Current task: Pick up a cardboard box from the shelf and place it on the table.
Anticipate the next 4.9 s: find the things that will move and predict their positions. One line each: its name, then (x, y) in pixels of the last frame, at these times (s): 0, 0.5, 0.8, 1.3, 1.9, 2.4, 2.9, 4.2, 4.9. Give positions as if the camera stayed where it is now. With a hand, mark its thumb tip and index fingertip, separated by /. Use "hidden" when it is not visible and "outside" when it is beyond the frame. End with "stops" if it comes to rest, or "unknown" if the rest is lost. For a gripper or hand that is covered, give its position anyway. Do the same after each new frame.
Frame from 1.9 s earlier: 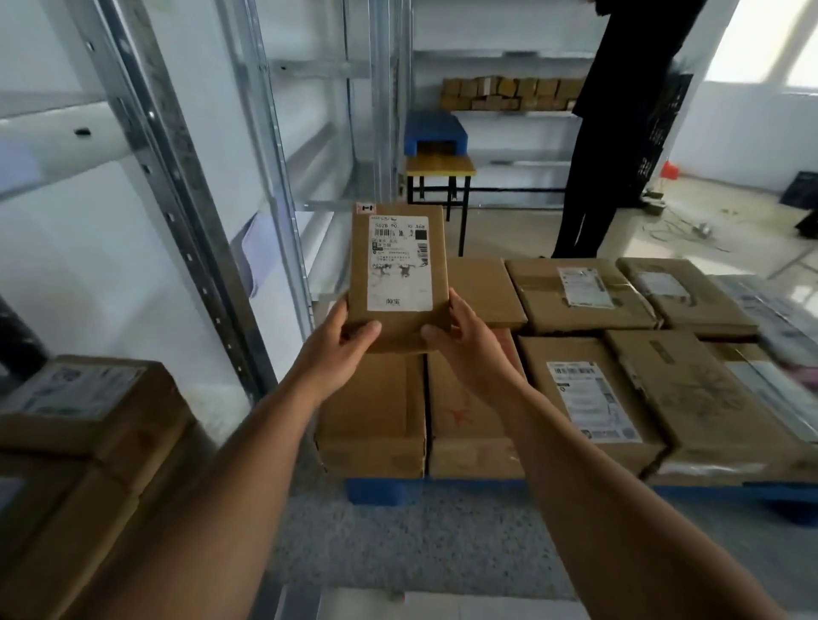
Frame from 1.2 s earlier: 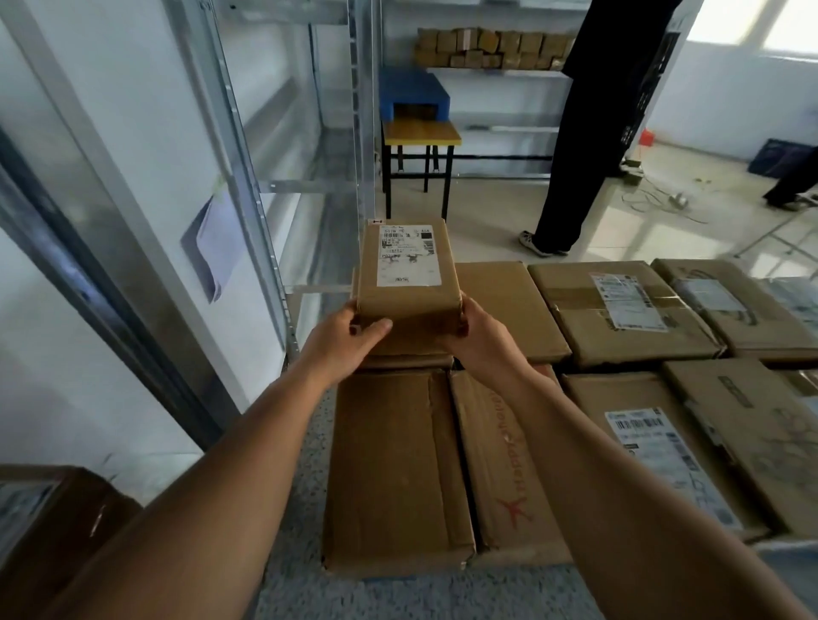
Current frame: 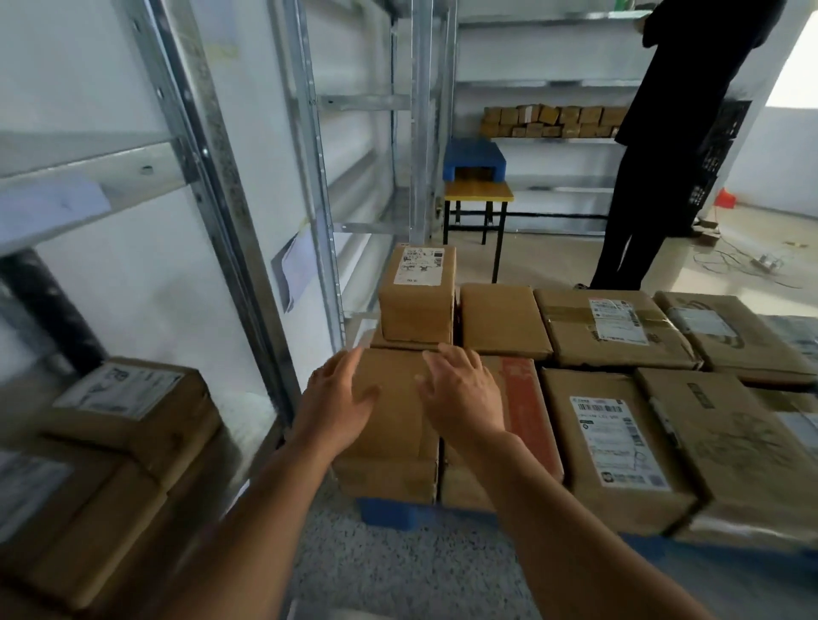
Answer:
left hand: (379, 377)/(356, 339) outside/(201, 600) outside unknown
right hand: (421, 369)/(423, 356) outside/(295, 577) outside unknown

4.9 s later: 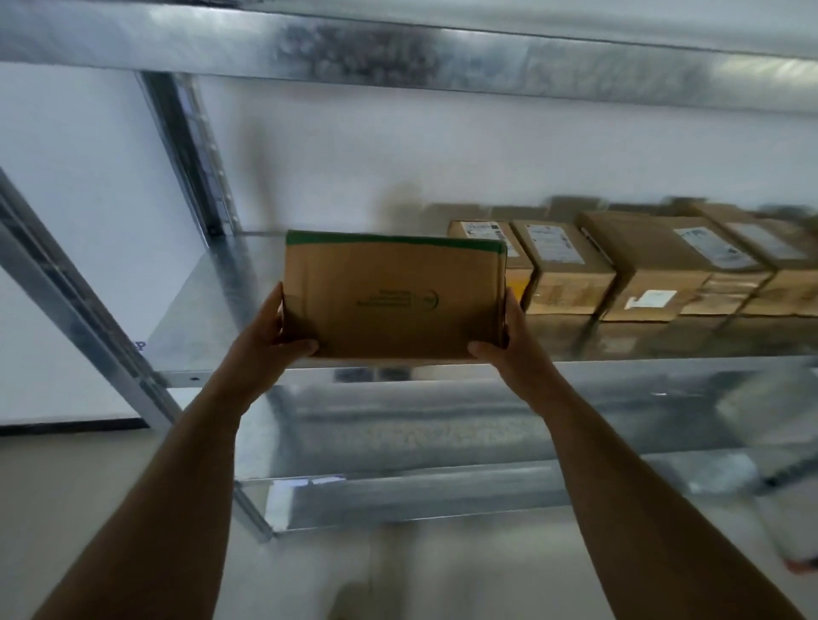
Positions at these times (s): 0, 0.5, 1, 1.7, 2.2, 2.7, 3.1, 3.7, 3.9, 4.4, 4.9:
wide cardboard box with green stripe and logo: (394, 297) (602, 364) outside outside outside outside outside outside outside outside outside
left hand: (317, 346)/(307, 278) (507, 408)/(492, 343) (771, 465)/(740, 375) outside outside outside outside outside outside outside outside
right hand: (466, 343)/(493, 283) (692, 421)/(718, 367) outside outside outside outside outside outside outside outside outside

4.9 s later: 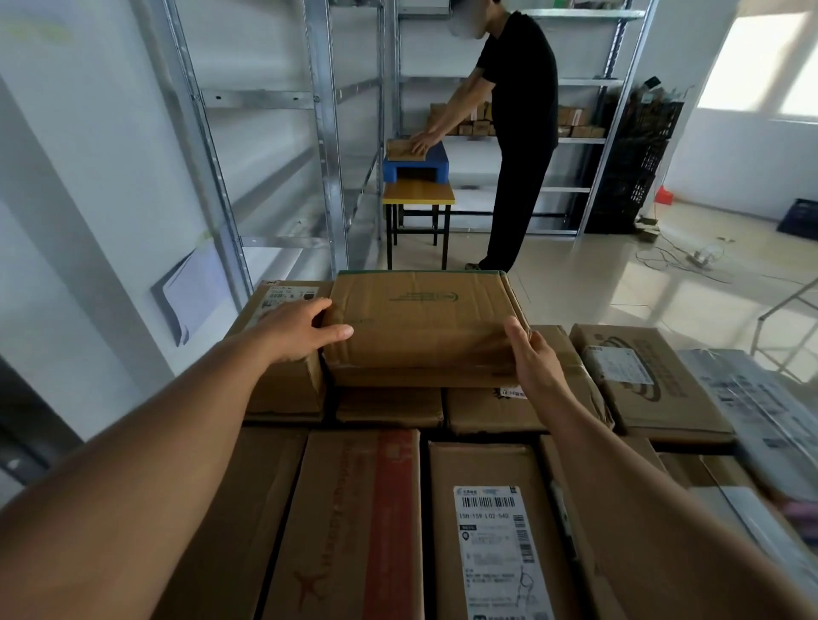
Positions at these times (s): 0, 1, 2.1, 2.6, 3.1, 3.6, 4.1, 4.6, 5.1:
left hand: (352, 329)/(329, 296) (350, 606)/(279, 528) unknown
right hand: (510, 315)/(505, 331) (425, 562)/(418, 504) unknown

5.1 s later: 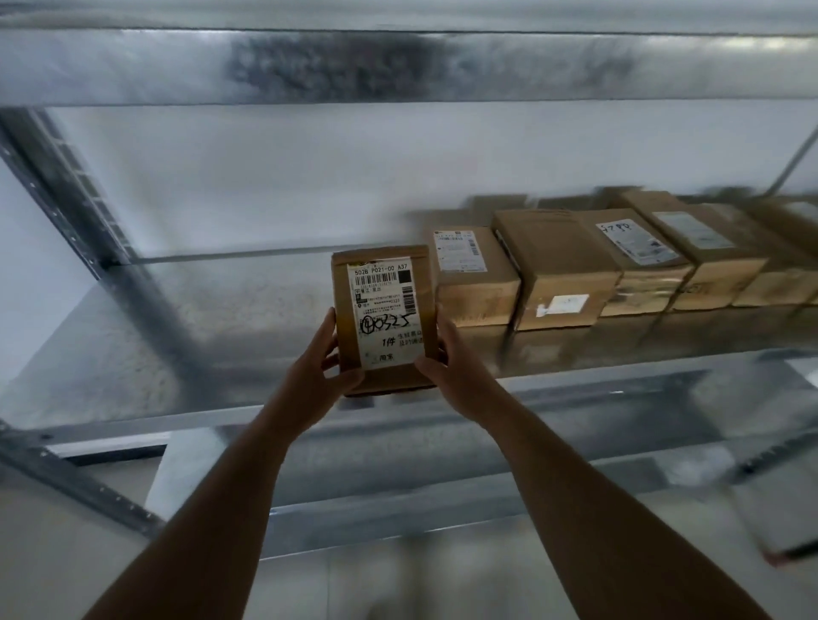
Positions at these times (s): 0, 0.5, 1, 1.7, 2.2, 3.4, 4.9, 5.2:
small cardboard box with yellow tape marked 0325: (386, 320) (574, 362) (806, 410) outside outside outside outside outside
left hand: (361, 373)/(343, 302) (567, 438)/(552, 343) outside outside outside outside outside outside
right hand: (416, 359)/(417, 305) (641, 426)/(655, 358) outside outside outside unknown

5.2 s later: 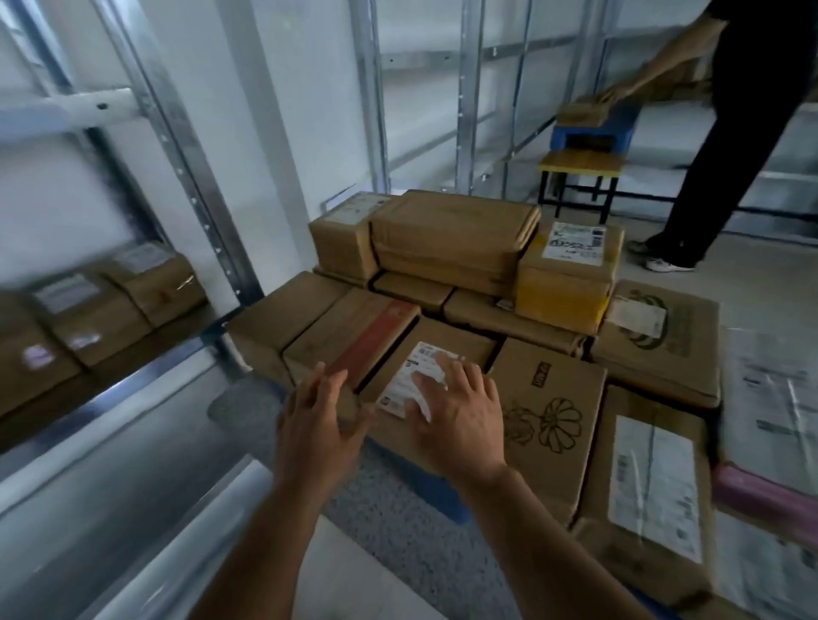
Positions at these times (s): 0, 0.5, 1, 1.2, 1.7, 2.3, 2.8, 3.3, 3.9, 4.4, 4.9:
left hand: (370, 403)/(342, 363) (144, 510)/(71, 470) outside unknown
right hand: (411, 403)/(420, 385) (160, 502)/(187, 440) outside outside unknown

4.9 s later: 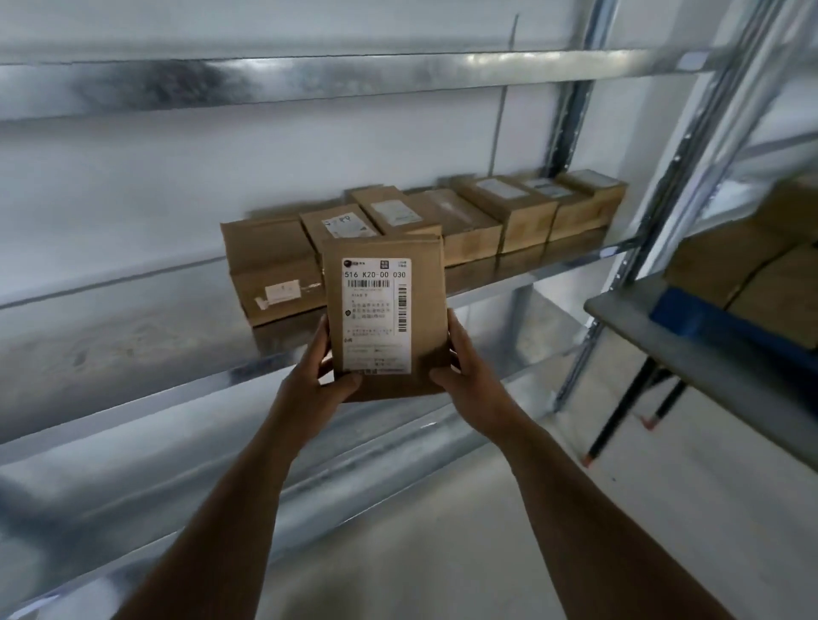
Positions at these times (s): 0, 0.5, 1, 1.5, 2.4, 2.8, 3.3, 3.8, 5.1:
small cardboard box with label 516 K20-00 030: (387, 316) (597, 324) outside outside outside outside outside outside hidden
left hand: (360, 370)/(333, 304) (563, 368)/(545, 300) (806, 320)/(811, 271) outside outside outside outside outside outside/(744, 299)
right hand: (433, 371)/(433, 305) (636, 394)/(669, 335) outside outside outside outside outside outside outside/(813, 298)

